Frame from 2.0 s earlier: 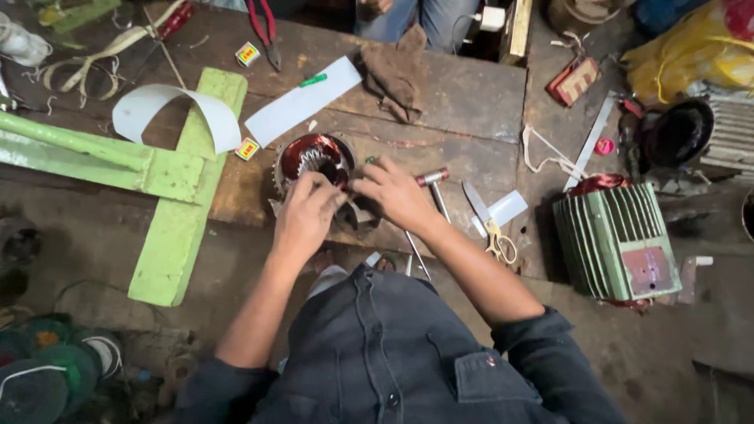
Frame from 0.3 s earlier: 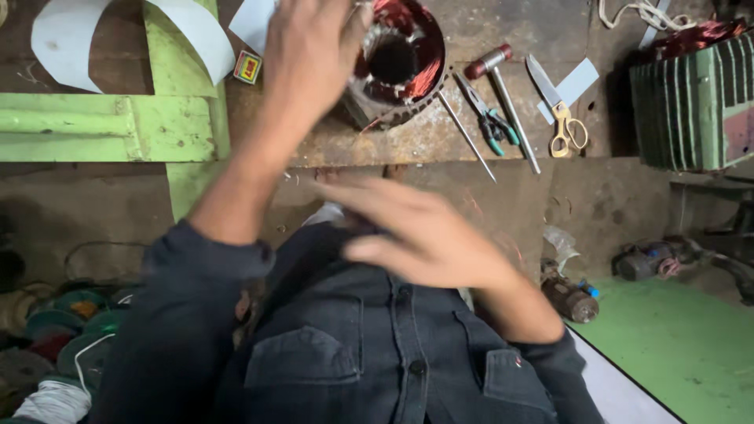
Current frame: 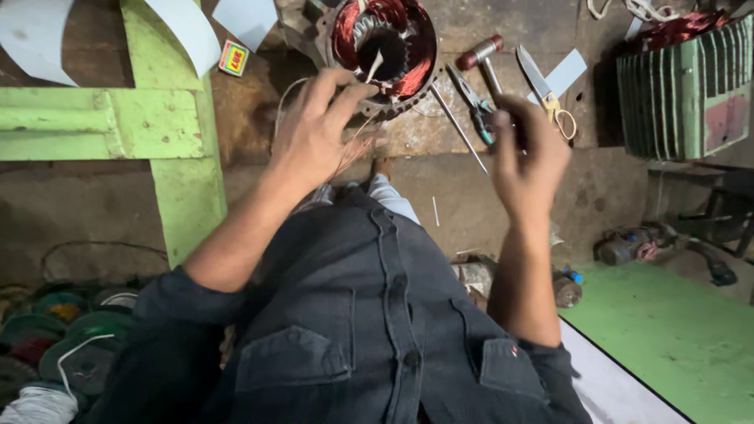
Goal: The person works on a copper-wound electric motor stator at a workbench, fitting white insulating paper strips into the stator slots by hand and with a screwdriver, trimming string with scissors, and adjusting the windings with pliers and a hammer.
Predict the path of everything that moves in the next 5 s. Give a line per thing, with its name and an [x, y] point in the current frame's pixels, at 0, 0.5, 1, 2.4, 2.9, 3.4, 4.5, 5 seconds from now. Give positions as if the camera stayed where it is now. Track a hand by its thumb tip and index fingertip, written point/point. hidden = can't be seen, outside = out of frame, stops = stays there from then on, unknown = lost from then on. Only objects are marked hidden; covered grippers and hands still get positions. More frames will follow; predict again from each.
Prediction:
copper-wound motor stator: [379, 53] [379, 55] [379, 55] [392, 67] [378, 54] [378, 54] [383, 53] [386, 58]
white binding string: [283, 104] [290, 113] [298, 150] [330, 164] [330, 203] [364, 175] hidden hidden
long green-handled screwdriver: [455, 120] [455, 120] [455, 120] [455, 120] [455, 120] [455, 120] [582, 127] [601, 76]
left hand: [379, 132]/[370, 85] [383, 152]/[380, 142] [397, 164]/[357, 121] [421, 127]/[400, 99] [319, 173]/[315, 196] [378, 186]/[374, 158] [410, 94]/[388, 69] [401, 101]/[389, 78]
right hand: [496, 110]/[500, 93] [414, 124]/[412, 90] [415, 112]/[406, 96] [429, 112]/[410, 90] [468, 60]/[458, 46] [487, 93]/[486, 90] [571, 127]/[553, 136] [550, 75]/[553, 64]

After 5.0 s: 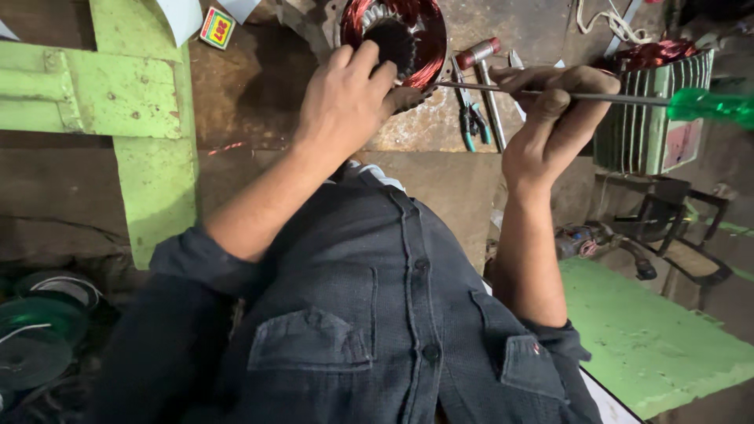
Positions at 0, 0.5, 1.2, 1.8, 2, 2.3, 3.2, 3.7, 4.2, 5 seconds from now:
white binding string: hidden hidden hidden [360, 160] [358, 157] [355, 154] [382, 80] hidden hidden hidden
long green-handled screwdriver: [613, 99] [566, 73] [592, 109] [563, 68] [561, 132] [578, 144] [525, 175] [577, 84] [615, 132] [606, 89]
left hand: [400, 96]/[389, 71] [378, 100]/[388, 72] [408, 91]/[382, 77] [382, 94]/[380, 72] [390, 95]/[378, 74] [401, 98]/[384, 65] [387, 125]/[373, 76] [401, 96]/[395, 68] [404, 89]/[390, 67] [403, 89]/[395, 67]
right hand: [560, 90]/[560, 78] [502, 59]/[502, 49] [567, 90]/[552, 81] [485, 81]/[481, 85] [485, 113]/[467, 108] [527, 132]/[517, 120] [512, 159]/[502, 144] [511, 98]/[511, 98] [566, 134]/[555, 119] [539, 89]/[529, 80]

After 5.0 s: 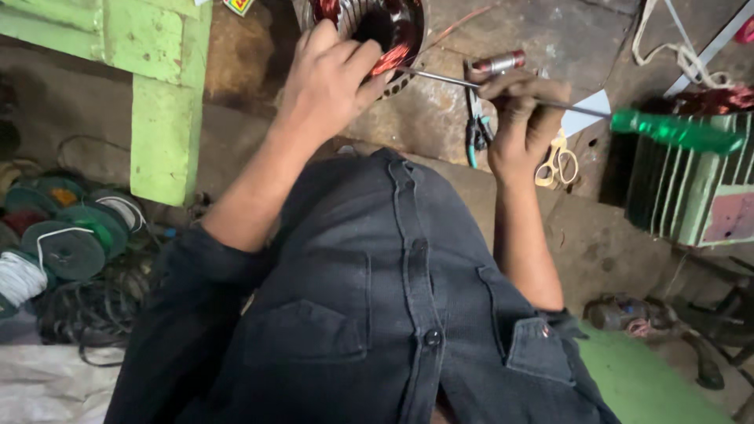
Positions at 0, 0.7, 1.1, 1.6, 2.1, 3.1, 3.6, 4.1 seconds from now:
copper-wound motor stator: [368, 31] [373, 36] [376, 37] [381, 31] [384, 26] [380, 32] stops
white binding string: hidden [371, 39] [358, 33] [357, 28] [357, 23] [369, 188] [378, 171] [448, 175]
long green-handled screwdriver: [577, 110] [549, 127] [496, 8] hidden hidden [531, 79] stops
left hand: [385, 78]/[376, 54] [381, 102]/[368, 54] [378, 105]/[349, 51] [381, 104]/[360, 47] [384, 103]/[366, 51] [381, 164]/[383, 144] [349, 176]/[352, 161] [362, 185]/[352, 174]
right hand: [519, 101]/[516, 92] [505, 119]/[505, 105] [468, 30]/[470, 27] unknown

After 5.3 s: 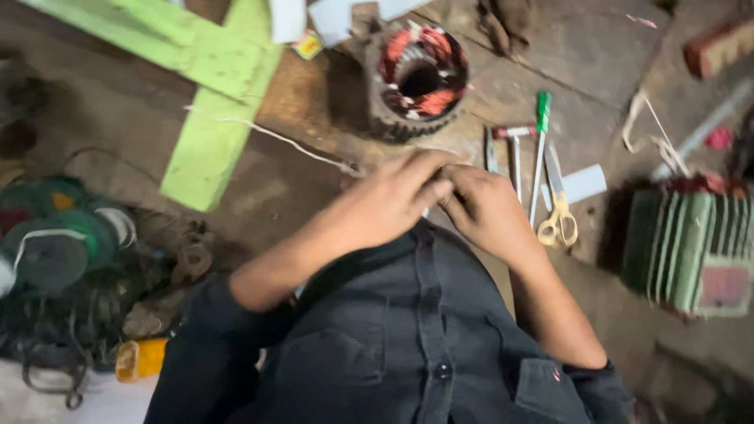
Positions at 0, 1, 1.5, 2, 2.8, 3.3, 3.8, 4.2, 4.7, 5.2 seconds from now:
white binding string: [318, 155] [248, 111] [330, 141] [240, 110] [263, 91] [254, 86] [252, 100] [407, 121] [219, 102] [256, 97]
teal-handled needle-nose pliers: [490, 153] [493, 210] [469, 138] [450, 123] [475, 174] [496, 191] [483, 177] [462, 123] [458, 111] [451, 158]
left hand: [441, 190]/[440, 164] [430, 84]/[425, 74] [440, 101]/[437, 95] [426, 90]/[421, 86] [407, 99]/[401, 91] [379, 64]/[377, 64] [412, 78]/[410, 80] [423, 103]/[419, 107] [425, 103]/[423, 106] [437, 88]/[427, 97]
right hand: [441, 192]/[442, 178] [482, 227]/[500, 206] [507, 174]/[486, 135] [505, 161]/[480, 125] [476, 212]/[490, 180] [491, 224]/[509, 196] [487, 212]/[495, 181] [504, 156]/[481, 127] [507, 127]/[481, 113] [450, 192]/[462, 166]

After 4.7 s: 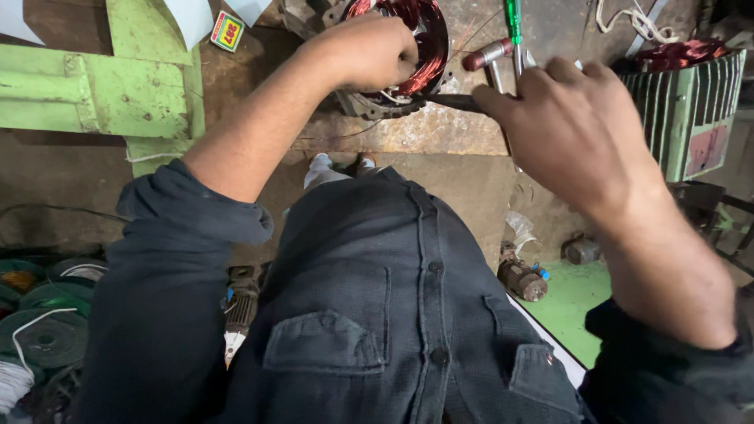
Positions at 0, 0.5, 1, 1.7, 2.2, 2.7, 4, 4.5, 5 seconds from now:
copper-wound motor stator: [390, 49] [390, 49] [390, 49] [394, 44] [399, 41] [404, 61] [405, 54] [393, 52] [394, 59]
white binding string: [171, 154] [220, 142] [271, 147] [286, 159] [329, 169] [438, 89] [459, 84] [437, 106] [420, 104]
teal-handled needle-nose pliers: [474, 104] [457, 140] [451, 113] [480, 98] [469, 100] stops
small red-headed hammer: [495, 78] [495, 78] [495, 78] [495, 78] [495, 78] [495, 78] [495, 78] [511, 84] [463, 52]
left hand: [401, 69]/[398, 72] [420, 58]/[406, 66] [415, 71]/[411, 61] [409, 98]/[412, 69] [424, 86]/[418, 66] [426, 80]/[416, 56] [417, 94]/[400, 78] [405, 94]/[402, 86] [387, 127]/[387, 115]
right hand: [523, 98]/[487, 85] [462, 165]/[465, 132] [458, 140]/[457, 107] [483, 120]/[483, 91] [457, 117]/[463, 93] [455, 105]/[462, 115] [508, 97]/[508, 89] [526, 112]/[530, 89] [540, 95]/[523, 80]

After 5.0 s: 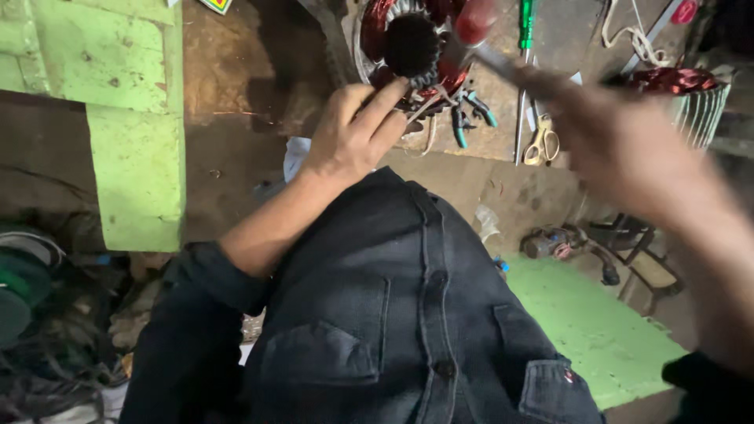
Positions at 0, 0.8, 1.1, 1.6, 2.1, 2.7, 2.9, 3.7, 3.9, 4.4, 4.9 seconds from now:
copper-wound motor stator: [410, 49] [411, 42] [413, 33] [419, 29] [429, 31] [425, 38] [428, 42] [438, 50] [449, 73] [441, 65] [434, 52]
white binding string: [434, 104] [425, 104] [431, 97] [429, 97] [441, 93] [443, 96] [450, 99] [444, 89] [445, 106] [461, 96] [460, 94]
small red-headed hammer: [492, 57] [606, 4] [528, 18] [464, 86] [592, 43] [554, 31] [544, 60] [513, 99] stops
left hand: [395, 123]/[397, 111] [391, 119]/[389, 114] [404, 125]/[390, 110] [398, 99]/[400, 94] [408, 104]/[403, 90] [401, 103]/[405, 92] [408, 108]/[408, 95] [450, 93]/[432, 79] [464, 74]/[432, 51] [457, 33]/[453, 31] [443, 23]/[420, 40]
right hand: [567, 115]/[550, 96] [572, 111]/[554, 55] [533, 146]/[520, 106] [515, 153]/[510, 124] [517, 172]/[516, 121] [579, 132]/[576, 74] [567, 143]/[578, 92] [445, 107]/[459, 88] [452, 121]/[458, 104] [509, 90]/[481, 106] [468, 160]/[466, 154]

